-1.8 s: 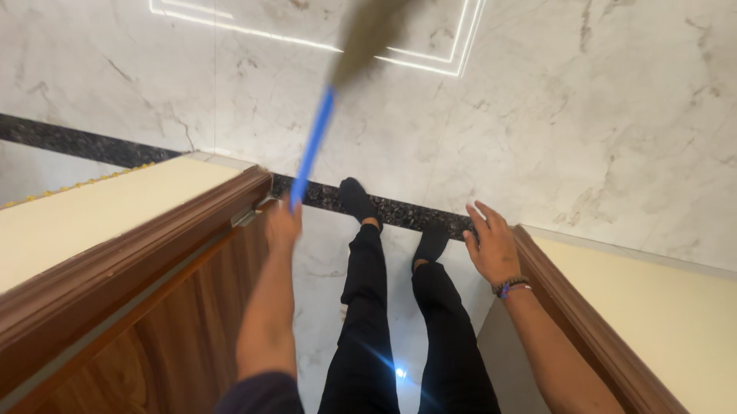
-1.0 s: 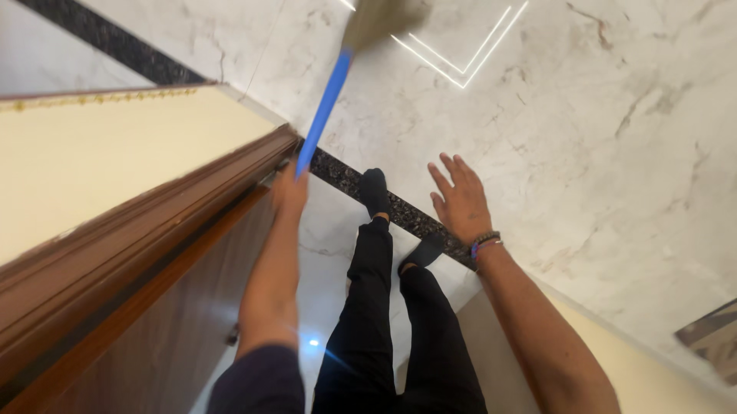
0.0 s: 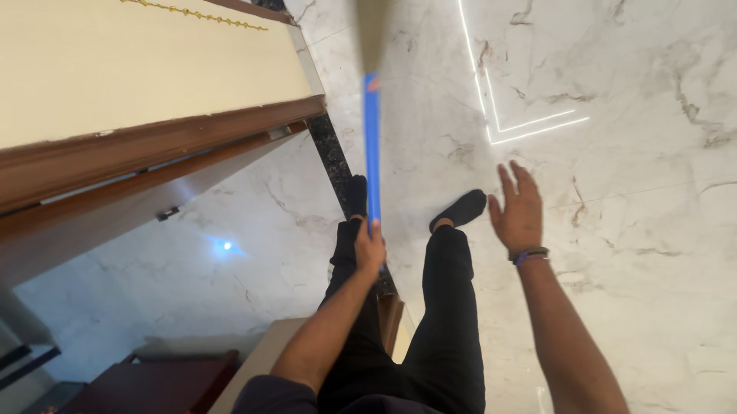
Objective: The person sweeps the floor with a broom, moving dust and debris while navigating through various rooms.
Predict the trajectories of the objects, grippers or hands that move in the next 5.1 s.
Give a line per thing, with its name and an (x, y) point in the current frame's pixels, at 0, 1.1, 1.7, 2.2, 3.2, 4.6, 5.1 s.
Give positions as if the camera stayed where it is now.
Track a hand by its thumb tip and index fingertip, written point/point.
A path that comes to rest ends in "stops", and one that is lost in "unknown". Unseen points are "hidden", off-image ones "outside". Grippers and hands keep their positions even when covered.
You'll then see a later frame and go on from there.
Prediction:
grass broom with blue handle: (372, 86) (418, 49) (301, 33) outside (649, 31) outside outside
left hand: (377, 220)/(375, 216) (430, 148)/(439, 161) (343, 108)/(362, 118) (510, 58)/(498, 84) (574, 197)/(564, 219) (423, 68)/(424, 95) (325, 25)/(345, 39)
right hand: (489, 198)/(499, 166) (543, 184)/(562, 149) (516, 150)/(535, 113) (535, 130)/(557, 94) (736, 172)/outside outside outside

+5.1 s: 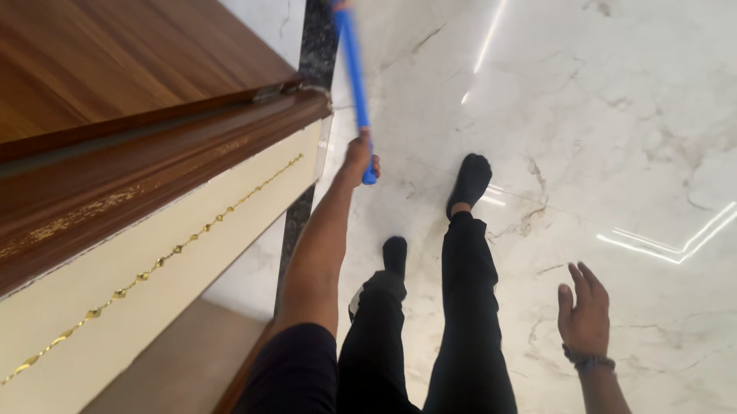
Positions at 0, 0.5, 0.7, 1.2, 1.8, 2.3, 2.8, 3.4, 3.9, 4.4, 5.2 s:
grass broom with blue handle: (348, 40) (633, 38) outside outside outside outside outside outside outside outside outside
left hand: (363, 129)/(371, 148) (484, 151)/(456, 157) (470, 136)/(439, 153) (475, 37)/(448, 58) outside outside outside outside outside outside outside
right hand: (563, 293)/(573, 274) (646, 227)/(668, 194) (636, 167)/(661, 124) (663, 82)/(716, 20) outside outside outside outside outside outside outside

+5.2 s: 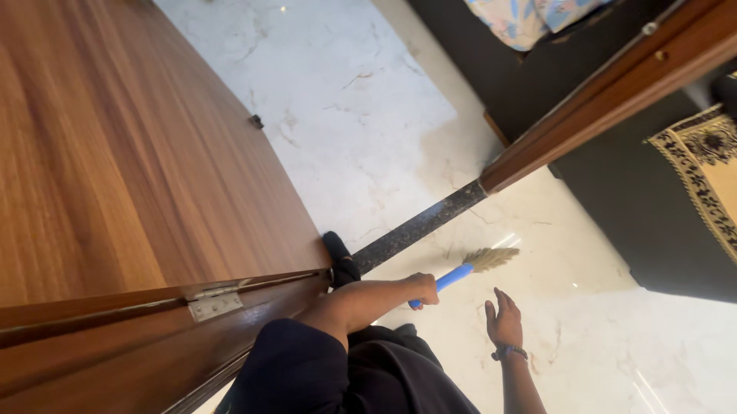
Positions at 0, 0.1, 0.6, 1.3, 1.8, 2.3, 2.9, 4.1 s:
grass broom with blue handle: (468, 268) (464, 265) (464, 267) (470, 228) (420, 114) outside outside outside
left hand: (438, 301)/(426, 298) (434, 297)/(420, 293) (419, 296)/(411, 295) (402, 251)/(399, 249) (339, 132)/(341, 122) (287, 65)/(286, 66) (251, 0)/(248, 4) outside
right hand: (486, 300)/(496, 285) (482, 292)/(492, 277) (491, 297)/(501, 283) (499, 282)/(514, 272) (475, 178)/(487, 166) (408, 40)/(413, 29) outside outside

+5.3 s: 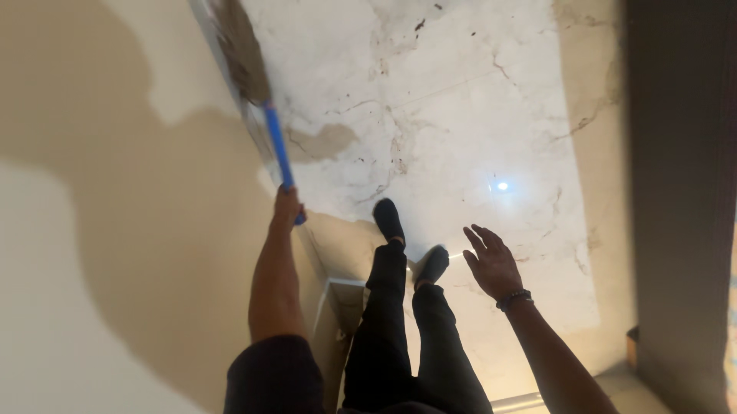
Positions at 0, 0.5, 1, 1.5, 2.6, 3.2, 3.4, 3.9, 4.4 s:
grass broom with blue handle: (268, 108) (318, 169) (352, 199) (377, 249) (355, 109) outside (384, 34) outside (369, 116)
left hand: (294, 183)/(292, 181) (343, 273)/(331, 262) (371, 290)/(359, 282) (417, 322)/(410, 314) (319, 207)/(313, 198) (311, 85)/(307, 80) (308, 115)/(307, 100) (308, 78)/(303, 66) (239, 169)/(246, 146)
right hand: (465, 254)/(465, 228) (482, 277)/(481, 253) (511, 315)/(510, 292) (497, 316)/(495, 293) (499, 360)/(509, 338) (447, 323)/(459, 304) (449, 334)/(463, 316) (436, 336)/(450, 320) (449, 300)/(465, 282)

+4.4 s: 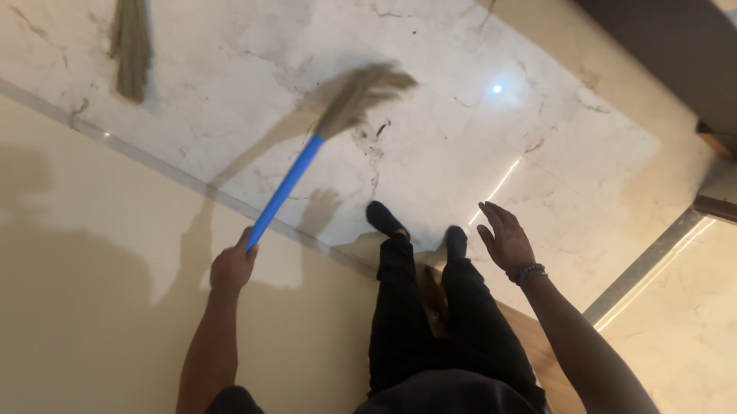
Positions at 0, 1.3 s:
grass broom with blue handle: (318, 139) (435, 211)
left hand: (257, 251)/(250, 231) (523, 245)/(520, 245)
right hand: (479, 230)/(481, 206) (584, 202)/(572, 181)

